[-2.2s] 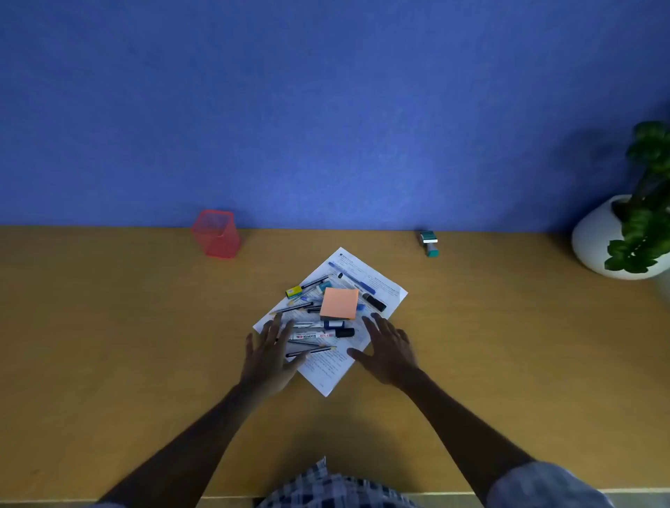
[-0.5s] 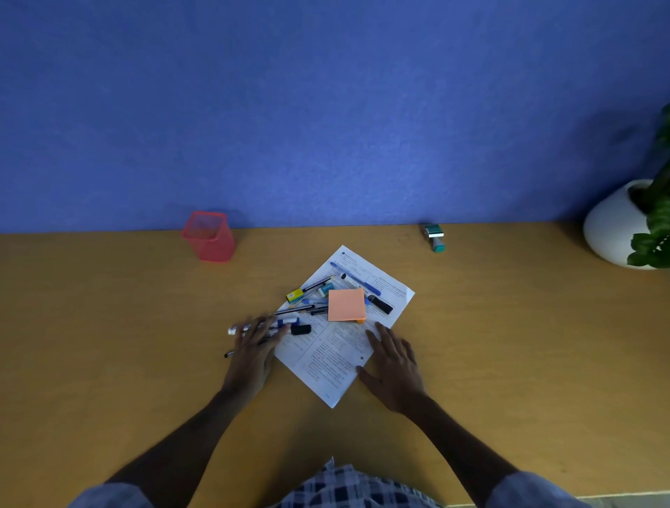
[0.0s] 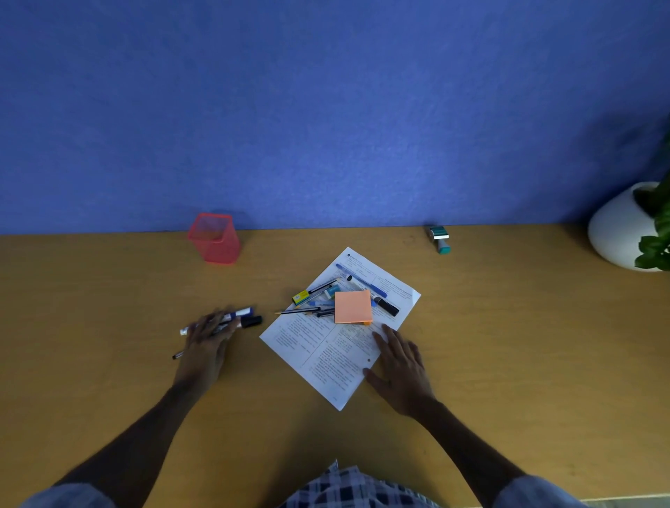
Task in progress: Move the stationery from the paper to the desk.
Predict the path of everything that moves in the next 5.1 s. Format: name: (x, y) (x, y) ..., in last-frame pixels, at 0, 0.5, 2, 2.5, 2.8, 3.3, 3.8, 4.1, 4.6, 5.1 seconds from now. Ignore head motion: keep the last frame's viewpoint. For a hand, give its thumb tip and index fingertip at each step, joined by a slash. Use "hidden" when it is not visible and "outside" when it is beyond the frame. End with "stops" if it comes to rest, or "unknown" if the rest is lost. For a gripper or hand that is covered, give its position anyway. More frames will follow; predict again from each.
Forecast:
bunch of white markers and black pens: hidden (208, 328) (190, 335) stops
bunch of yellow eraser, pencil and pen: (308, 293) (308, 293) hidden hidden hidden (241, 306) stops
bunch of blue pens and pencil: (315, 310) (315, 310) (315, 310) (315, 310) (315, 310) (315, 310) (327, 310) (314, 310) (275, 320) (240, 321)

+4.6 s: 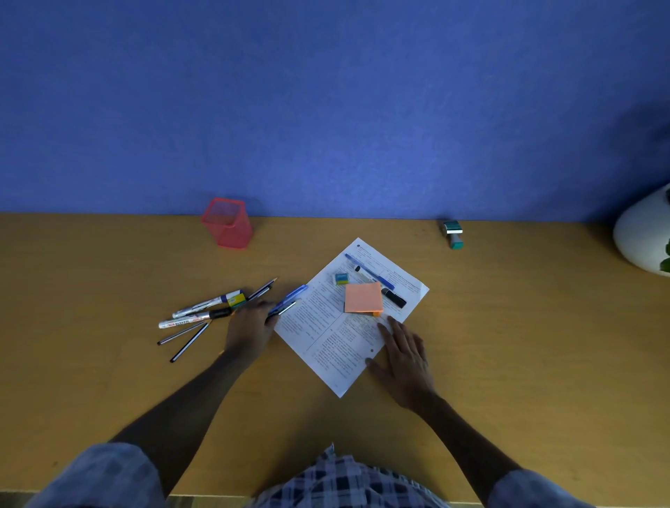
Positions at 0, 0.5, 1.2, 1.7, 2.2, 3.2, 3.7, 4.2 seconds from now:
orange sticky note pad: (363, 297) (363, 297) (363, 297) (368, 303) (355, 305) (253, 300) (243, 302) (243, 302)
bunch of blue pens and pencil: (280, 305) (245, 303) (253, 285) stops
clear tube with orange cap: (375, 314) (375, 314) (375, 314) (377, 314) (363, 315) (262, 303) hidden hidden
left hand: (278, 314)/(275, 306) (247, 313)/(242, 306) (346, 317)/(341, 286) (370, 320)/(375, 293) (358, 317)/(360, 297) (256, 316)/(247, 304) (293, 305)/(283, 285) (355, 282)/(356, 268)

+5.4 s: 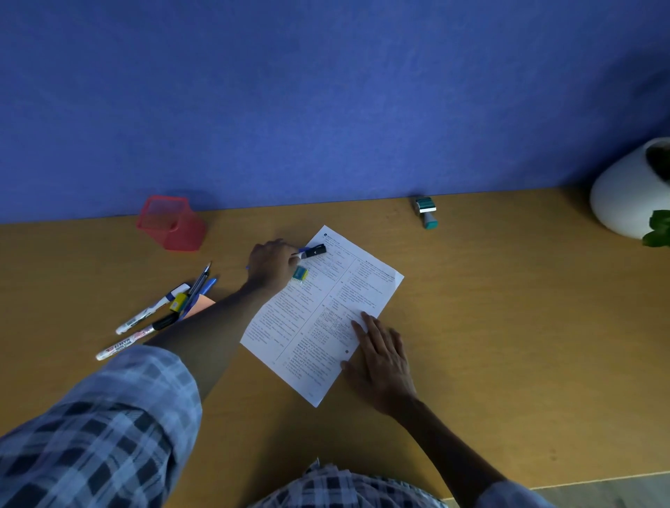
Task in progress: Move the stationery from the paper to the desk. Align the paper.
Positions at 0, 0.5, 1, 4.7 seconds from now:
black-capped marker and blue pen: (297, 256) (257, 274) (228, 297) (216, 296)
left hand: (293, 253)/(294, 258) (261, 274)/(256, 274) (229, 297)/(223, 297) (265, 325)/(266, 300)

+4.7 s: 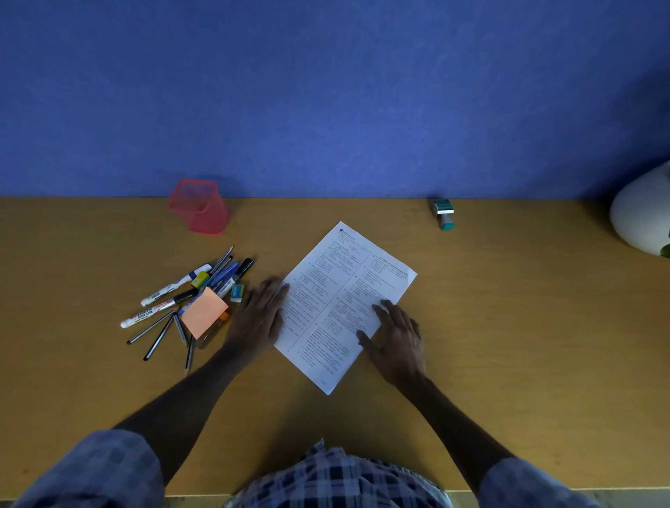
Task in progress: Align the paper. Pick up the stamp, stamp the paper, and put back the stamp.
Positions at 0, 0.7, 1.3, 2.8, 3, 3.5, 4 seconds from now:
left hand: (280, 308)/(282, 286) (302, 342)/(289, 313) (298, 335)/(293, 292) (297, 307)/(287, 278) stops
right hand: (357, 333)/(375, 308) (364, 330)/(377, 292) (375, 312)/(376, 279) (419, 251)/(429, 237) (436, 239)/(458, 225) (442, 222)/(455, 223) (451, 214)/(457, 218)

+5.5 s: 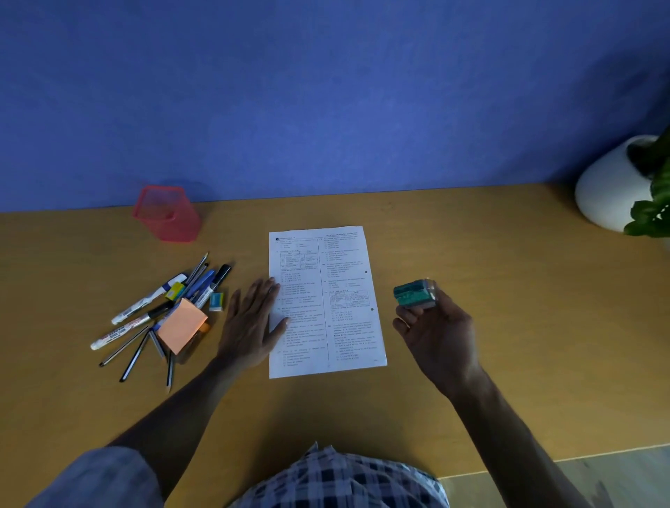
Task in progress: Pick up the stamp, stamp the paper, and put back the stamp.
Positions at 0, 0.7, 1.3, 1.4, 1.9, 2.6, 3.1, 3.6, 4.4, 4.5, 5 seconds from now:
teal rubber stamp: (416, 294) (372, 358) (358, 363) (357, 363) (353, 362) (349, 361) (350, 363) (368, 360) (452, 307) (457, 304) (414, 268)
right hand: (424, 284)/(418, 293) (371, 352)/(377, 358) (357, 357)/(366, 364) (357, 357)/(364, 364) (355, 360)/(362, 365) (357, 355)/(361, 368) (357, 358)/(361, 368) (370, 347)/(370, 358) (434, 304)/(442, 301) (438, 299)/(445, 296) (436, 272)/(417, 271)

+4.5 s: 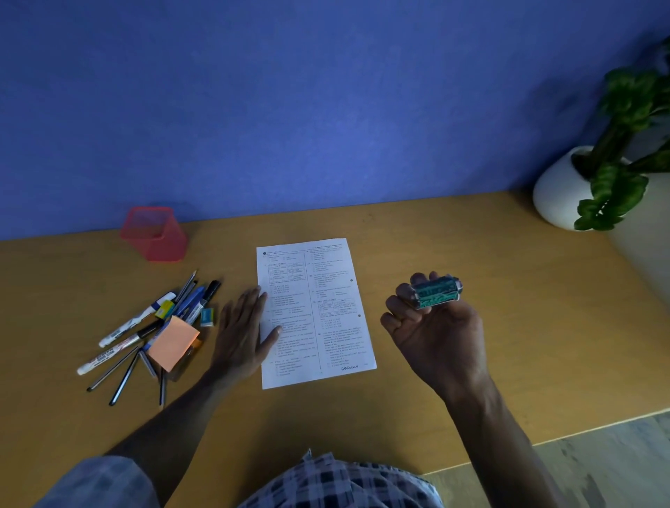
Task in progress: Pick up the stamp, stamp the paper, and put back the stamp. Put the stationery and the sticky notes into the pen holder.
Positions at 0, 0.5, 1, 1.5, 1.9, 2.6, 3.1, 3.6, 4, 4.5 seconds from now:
teal rubber stamp: (437, 292) (396, 269) (398, 233) (389, 224) (390, 216) stops
left hand: (279, 327)/(264, 296) (279, 323)/(264, 294) (279, 322)/(264, 293) (279, 324)/(264, 293) (283, 322)/(268, 292) (280, 322)/(264, 292) (279, 331)/(260, 301) (270, 347)/(248, 307) (205, 354)/(199, 338) (186, 352)/(168, 348)
right hand: (419, 291)/(426, 288) (417, 272)/(400, 272) (397, 244)/(403, 234) (391, 235)/(398, 229) (388, 230)/(397, 221) (388, 259)/(399, 244) (355, 313)/(366, 280) (351, 302)/(360, 280) (294, 318)/(295, 308) (221, 340)/(217, 319)

